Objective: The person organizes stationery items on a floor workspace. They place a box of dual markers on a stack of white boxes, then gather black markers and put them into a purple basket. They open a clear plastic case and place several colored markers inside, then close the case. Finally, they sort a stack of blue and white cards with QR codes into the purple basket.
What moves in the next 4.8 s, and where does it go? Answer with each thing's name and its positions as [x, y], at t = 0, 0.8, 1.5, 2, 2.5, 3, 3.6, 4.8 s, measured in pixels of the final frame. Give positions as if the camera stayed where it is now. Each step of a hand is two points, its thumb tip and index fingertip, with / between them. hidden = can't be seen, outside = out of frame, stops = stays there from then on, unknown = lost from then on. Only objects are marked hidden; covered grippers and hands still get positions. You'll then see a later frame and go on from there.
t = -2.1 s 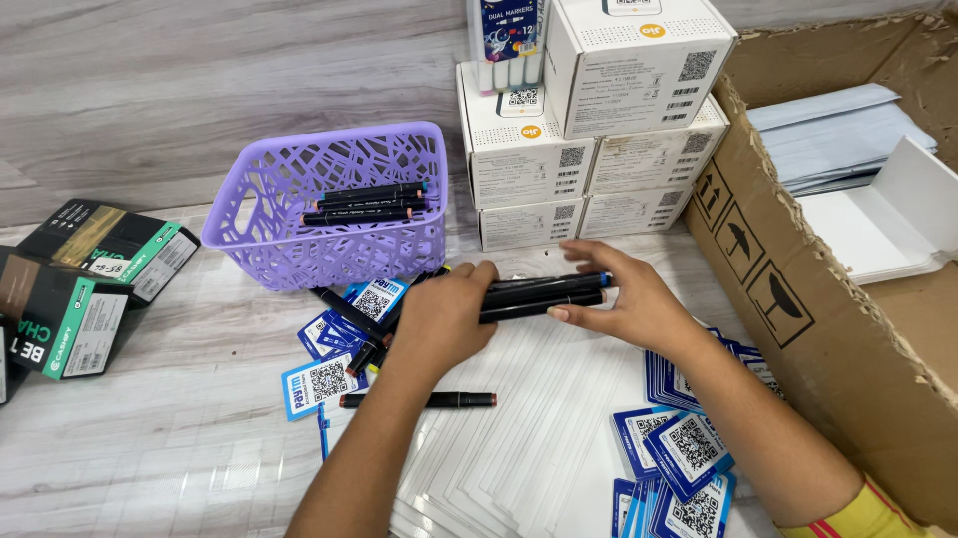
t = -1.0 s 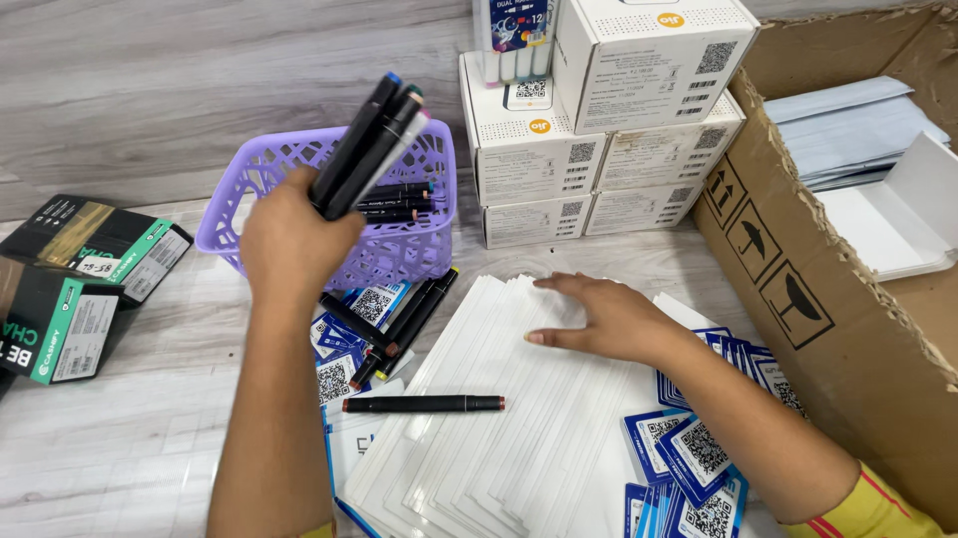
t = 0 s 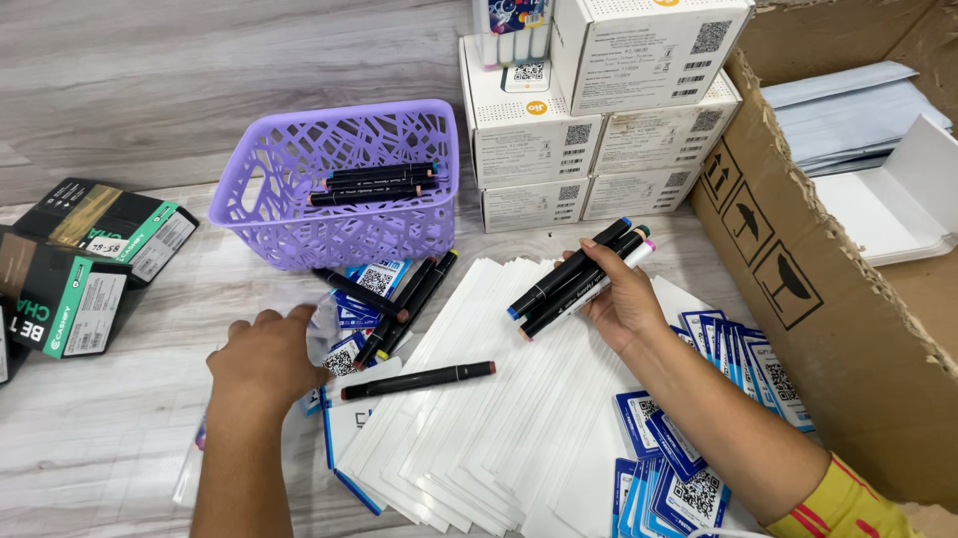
clear plastic marker case: [251, 403] [539, 295] [602, 263] [613, 267] [611, 270] [612, 286] [612, 290] [615, 276]
black marker with pale peach caps: [584, 282] [556, 289] [525, 297] [511, 274] [643, 151] [648, 243] [655, 237] [648, 235]
black marker with dark green caps: hidden hidden [547, 280] [547, 280] [547, 280] hidden hidden [531, 147]
white marker with pink caps: [602, 284] [583, 297] [560, 312] stops
black marker with blue caps: [569, 267] [564, 250] [555, 222] stops
left hand: [335, 373]/[308, 301] [583, 192]/[523, 214] [534, 167]/[536, 165] [501, 288]/[512, 267] [652, 176]/[651, 23] [653, 227]/[657, 210] [631, 230]/[646, 180] [495, 143]/[479, 114]
right hand: [586, 243]/[583, 246] [610, 216]/[615, 197] [603, 255]/[629, 186] [613, 273]/[638, 208] [606, 295]/[689, 169] [609, 301]/[731, 173] [612, 301]/[653, 205] [610, 303]/[648, 211]

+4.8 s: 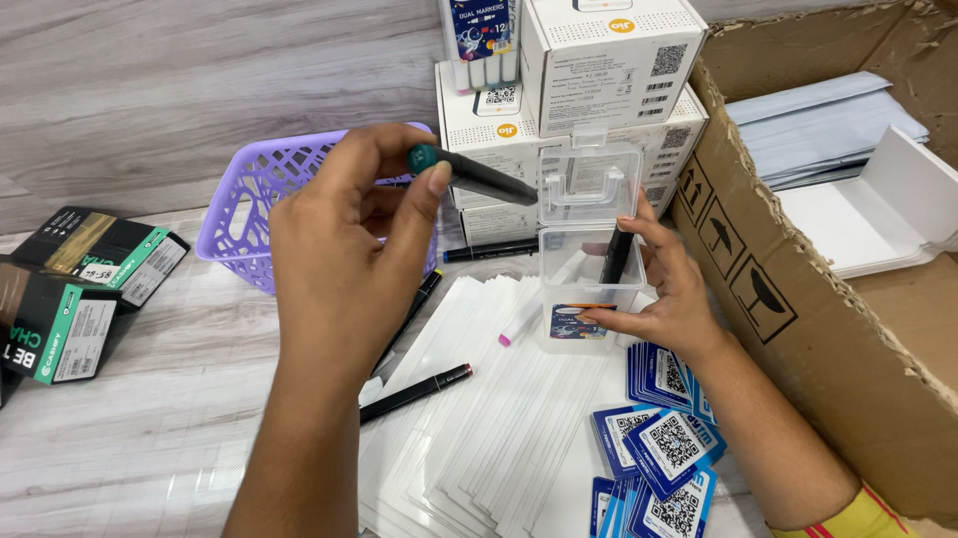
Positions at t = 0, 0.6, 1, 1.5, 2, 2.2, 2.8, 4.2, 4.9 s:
clear plastic marker case: [588, 290] [591, 298] [593, 304] [591, 303] [594, 286] [593, 285] [590, 289] [598, 314] [587, 285]
black marker with dark green caps: [473, 175] [617, 251] [632, 253] [629, 250] stops
white marker with pink caps: [536, 302] [536, 302] [536, 302] [536, 302] [536, 302] [536, 302] [455, 187] [629, 269] [604, 273]
left hand: [446, 170]/[431, 143] [628, 244]/[620, 219] [621, 251]/[624, 239] [621, 264]/[611, 201] [504, 295]/[492, 280] [516, 342]/[487, 324] [421, 162]/[403, 131] [630, 268]/[641, 251] [513, 209]/[527, 183]
right hand: [586, 316]/[616, 226] [586, 317]/[625, 222] [589, 312]/[630, 214] [591, 314]/[626, 224] [591, 313]/[624, 226] [589, 312]/[621, 225] [586, 316]/[619, 233] [591, 314]/[634, 213] [582, 312]/[604, 241]

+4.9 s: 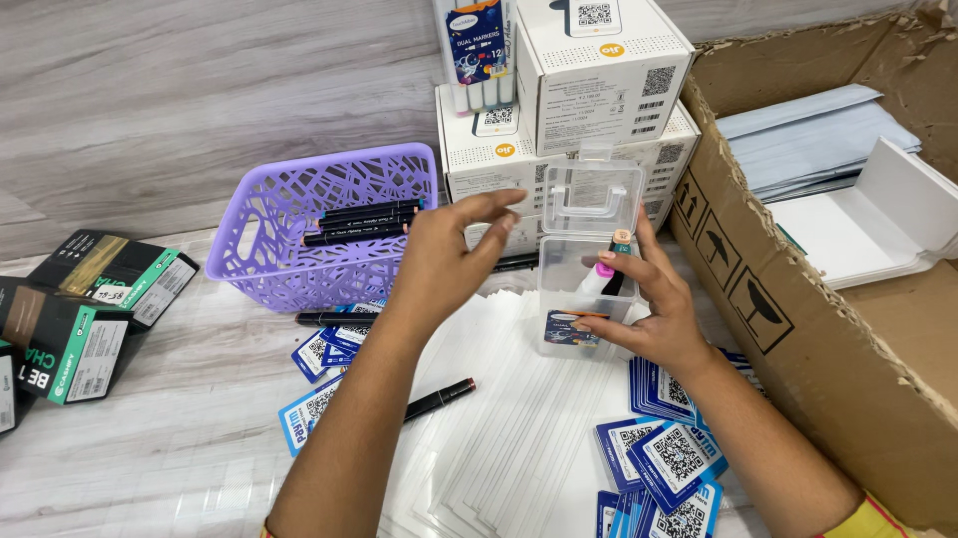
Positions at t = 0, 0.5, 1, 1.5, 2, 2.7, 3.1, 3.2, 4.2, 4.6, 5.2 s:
clear plastic marker case: [584, 299] [582, 296] [582, 300] [582, 311] [589, 329] [596, 321] [578, 298] stops
black marker with blue caps: [512, 263] [520, 262] [460, 142] [588, 258] [582, 250] [575, 240] [554, 258] stops
black marker with dark red caps: [428, 402] [428, 402] [428, 402] [428, 402] [428, 402] [428, 402] [428, 402] [423, 404] [595, 257] [586, 261] [582, 262]
black marker with yellow caps: [402, 341] [402, 341] [402, 341] [402, 341] [402, 341] [402, 341] [402, 341] [402, 341] [402, 341] [402, 341] [427, 298]
left hand: [509, 227]/[523, 202] [504, 266]/[508, 269] [492, 185]/[443, 100] [595, 261]/[604, 208] [639, 287]/[589, 277] [649, 276]/[587, 288] [469, 376]/[455, 348] [464, 400]/[456, 366] [609, 253]/[608, 221] [595, 255]/[595, 230] [426, 310]/[417, 308]
right hand: [579, 325]/[599, 257] [578, 328]/[602, 261] [576, 327]/[602, 262] [577, 326]/[635, 228] [578, 328]/[640, 220] [576, 323]/[642, 220] [572, 321]/[635, 215] [571, 321]/[633, 215] stops

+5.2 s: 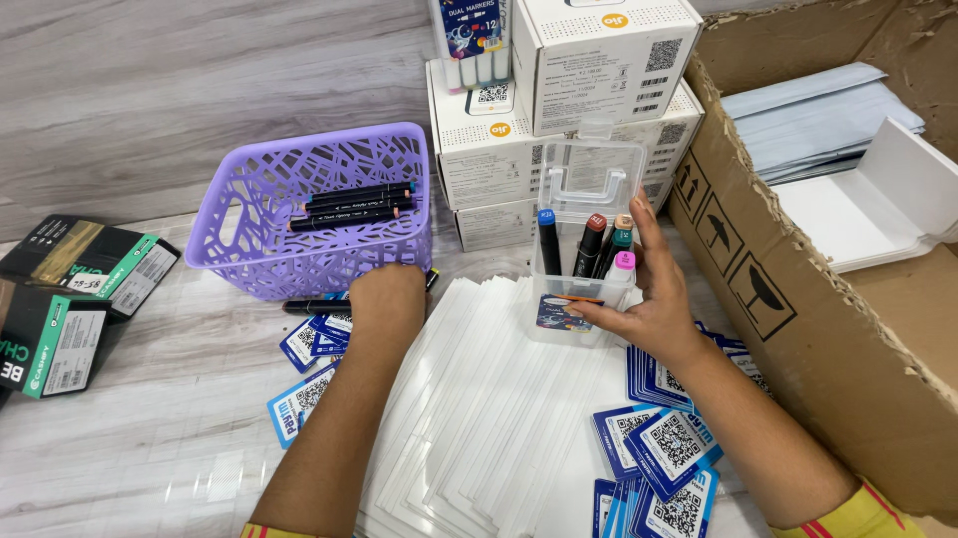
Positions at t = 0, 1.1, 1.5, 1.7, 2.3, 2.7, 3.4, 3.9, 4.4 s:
black marker with yellow caps: [422, 284] [591, 224] [601, 240] [584, 251] [544, 245] stops
black marker with rust-red caps: [374, 344] [374, 344] [374, 344] [374, 344] [408, 310] [440, 216] [600, 238] [581, 244] [545, 267]
left hand: [421, 297]/[412, 294] [608, 223]/[597, 166] [604, 248]/[604, 217] [597, 241]/[593, 225] [399, 310]/[400, 309] [455, 231]/[440, 125] [612, 255]/[612, 198] [601, 240]/[598, 213] [421, 259]/[406, 270]

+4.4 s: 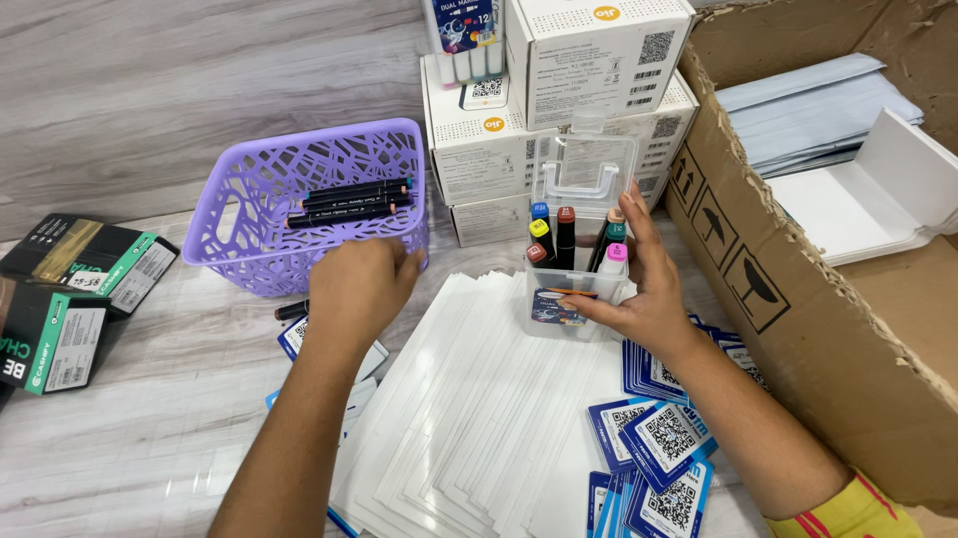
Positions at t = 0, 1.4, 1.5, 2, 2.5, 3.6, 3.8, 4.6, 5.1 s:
clear plastic marker case: [573, 281] [588, 292] [588, 293] [576, 280] [576, 275] [571, 284] [576, 287] [570, 279] [575, 277]
black marker with brown caps: [305, 308] [591, 239] [589, 248] [583, 238] stops
black marker with light orange caps: [341, 215] [341, 215] [341, 215] [340, 216] [339, 217] [528, 158] [582, 228] [584, 259] [584, 259]
left hand: [417, 255]/[402, 265] [604, 249]/[605, 207] [606, 256]/[605, 223] [409, 159]/[401, 150] [365, 223]/[366, 205] [516, 136]/[485, 52] [591, 227]/[587, 165] [405, 144]/[403, 138] [370, 211]/[377, 191]

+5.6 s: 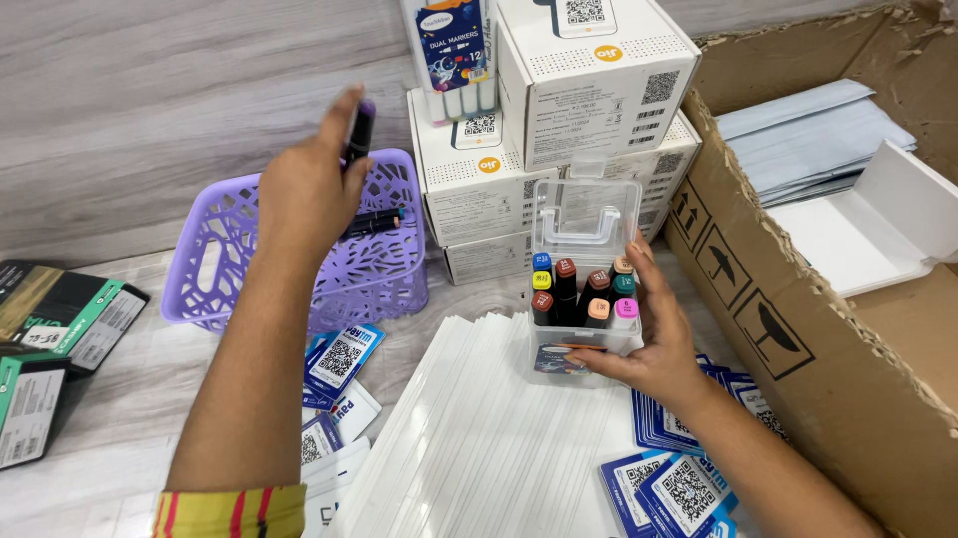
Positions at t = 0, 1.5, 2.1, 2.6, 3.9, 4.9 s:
black marker with purple caps: [358, 138] [573, 308] stops
black marker with salmon caps: [364, 227] [364, 227] [359, 230] [365, 217] [569, 276] [576, 274]
left hand: [371, 171]/[355, 101] [546, 248]/[544, 249] [369, 245]/[375, 222] [379, 222]/[372, 203] [580, 290]/[581, 264] [359, 261]/[368, 210]

